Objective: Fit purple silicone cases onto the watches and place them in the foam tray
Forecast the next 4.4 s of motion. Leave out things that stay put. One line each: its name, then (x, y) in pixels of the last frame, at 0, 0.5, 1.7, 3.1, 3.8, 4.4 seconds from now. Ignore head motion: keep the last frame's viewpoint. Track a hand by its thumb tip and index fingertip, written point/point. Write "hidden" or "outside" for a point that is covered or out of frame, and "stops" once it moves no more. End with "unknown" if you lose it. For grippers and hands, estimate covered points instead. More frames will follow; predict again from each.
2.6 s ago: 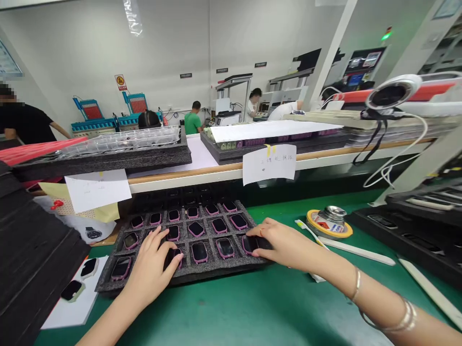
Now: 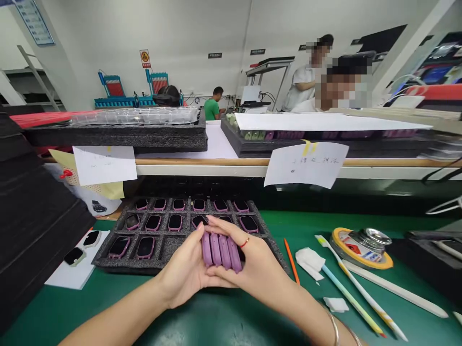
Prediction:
purple smartwatch: (235, 255) (245, 263) (244, 271) (254, 266) (248, 266) (248, 268)
purple smartwatch: (224, 252) (234, 261) (233, 268) (242, 263) (237, 264) (237, 266)
purple smartwatch: (215, 250) (224, 259) (222, 265) (230, 260) (226, 261) (226, 263)
purple smartwatch: (206, 250) (214, 259) (211, 263) (217, 260) (214, 261) (213, 258)
left hand: (211, 222)/(232, 240) (224, 236)/(237, 248) (242, 315)/(246, 274) (255, 315)/(226, 219) (252, 304)/(250, 265) (235, 269)/(245, 257)
right hand: (209, 270)/(206, 218) (208, 276)/(224, 213) (212, 279)/(225, 212) (212, 281)/(237, 199) (213, 274)/(231, 201) (212, 282)/(230, 206)

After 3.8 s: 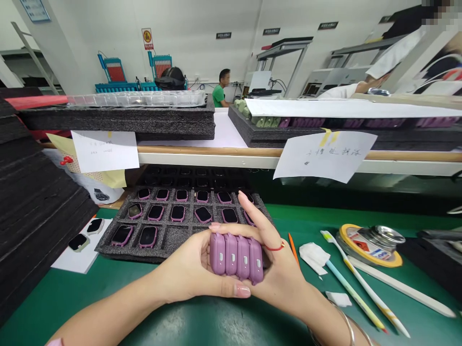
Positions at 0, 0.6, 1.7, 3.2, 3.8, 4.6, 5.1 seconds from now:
purple smartwatch: (256, 260) (255, 263) (246, 273) (248, 271) (253, 269) (200, 302) (191, 322)
purple smartwatch: (243, 258) (243, 260) (232, 268) (233, 267) (241, 267) (189, 301) (180, 319)
purple smartwatch: (231, 255) (231, 256) (219, 265) (220, 268) (229, 270) (181, 303) (172, 323)
purple smartwatch: (218, 254) (218, 251) (208, 260) (207, 269) (216, 277) (174, 301) (166, 316)
left hand: (259, 300)/(257, 259) (242, 264)/(252, 251) (264, 303)/(253, 255) (251, 289)/(246, 250) (251, 288)/(254, 251) (190, 279)/(209, 274) (178, 296)/(211, 291)
right hand: (216, 267)/(239, 192) (215, 274)/(238, 198) (218, 279)/(236, 218) (271, 232)/(229, 210) (214, 295)/(215, 206) (208, 311)/(210, 308) (194, 345)/(196, 279)

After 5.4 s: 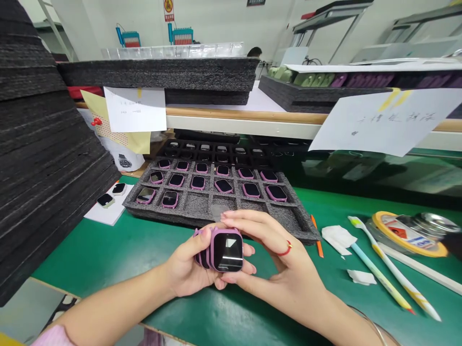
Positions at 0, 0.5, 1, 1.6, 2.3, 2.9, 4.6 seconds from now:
purple smartwatch: (227, 250) (229, 251) (234, 253) (231, 252) (283, 215) (289, 217) (289, 217)
purple smartwatch: (211, 252) (211, 253) (217, 255) (211, 250) (210, 240) (220, 240) (225, 245)
left hand: (209, 224)/(244, 246) (211, 226)/(236, 230) (213, 230)/(237, 233) (214, 226)/(232, 230) (216, 218)/(227, 225) (214, 215)/(230, 236) (211, 212)/(230, 231)
right hand: (220, 267)/(223, 224) (278, 263)/(253, 252) (278, 287)/(238, 272) (225, 263)/(227, 230) (289, 216)/(281, 199) (223, 247)/(225, 249) (231, 265)/(218, 253)

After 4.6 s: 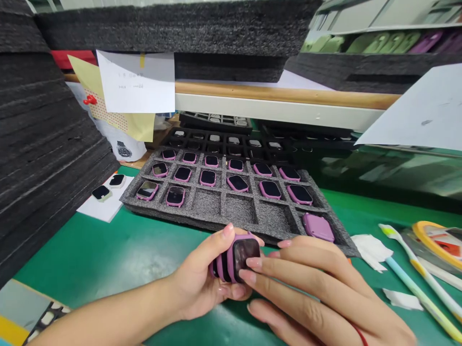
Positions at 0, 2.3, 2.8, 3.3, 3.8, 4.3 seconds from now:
purple smartwatch: (244, 258) (276, 211) stops
purple smartwatch: (224, 264) hidden (256, 255) (246, 254) (252, 262) (253, 261)
purple smartwatch: (216, 266) hidden (233, 264) (225, 267) (227, 277) (228, 274)

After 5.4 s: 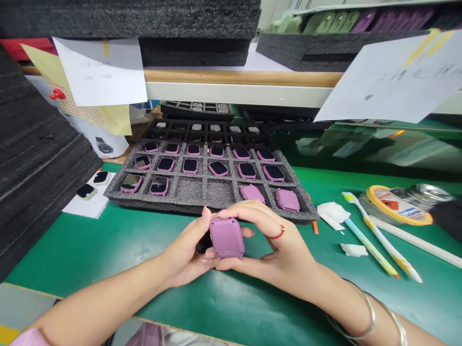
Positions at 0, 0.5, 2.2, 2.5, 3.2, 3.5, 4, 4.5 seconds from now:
purple smartwatch: (227, 237) (229, 185) (216, 191) stops
purple smartwatch: (204, 242) (207, 237) (228, 220) (224, 234) (210, 235) (206, 236) (204, 240) (211, 236)
left hand: (213, 205)/(240, 237) (235, 222)/(228, 239) unknown
right hand: (216, 264)/(220, 219) (219, 201)/(218, 171) (223, 227)/(234, 231) (232, 232)/(233, 198) (244, 221)/(247, 186) (252, 256)/(228, 244) (208, 257)/(203, 214) (214, 253)/(208, 214)

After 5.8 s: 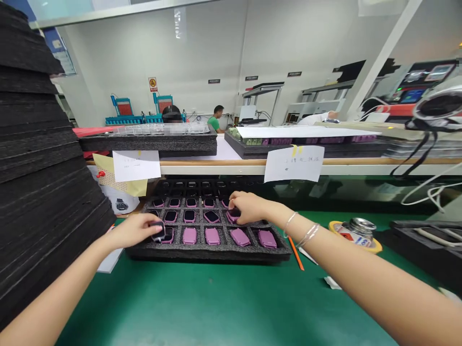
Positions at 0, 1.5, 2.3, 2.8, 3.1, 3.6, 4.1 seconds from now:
stack of purple smartwatches: hidden (213, 264) (216, 263) (216, 267) (226, 298) hidden hidden
thin orange stick: (296, 253) (296, 253) (296, 253) (296, 253) (296, 253) (377, 216) (388, 210)
left hand: (164, 226)/(161, 225) (212, 243)/(220, 256) (227, 262)/(220, 248) (236, 283)/(218, 251) (243, 320)/(229, 279) unknown
right hand: (233, 215)/(230, 207) (208, 273)/(198, 238) (207, 274)/(207, 227) (209, 292)/(206, 231) (278, 221)/(273, 226) (339, 211)/(343, 210) (363, 201)/(360, 208)

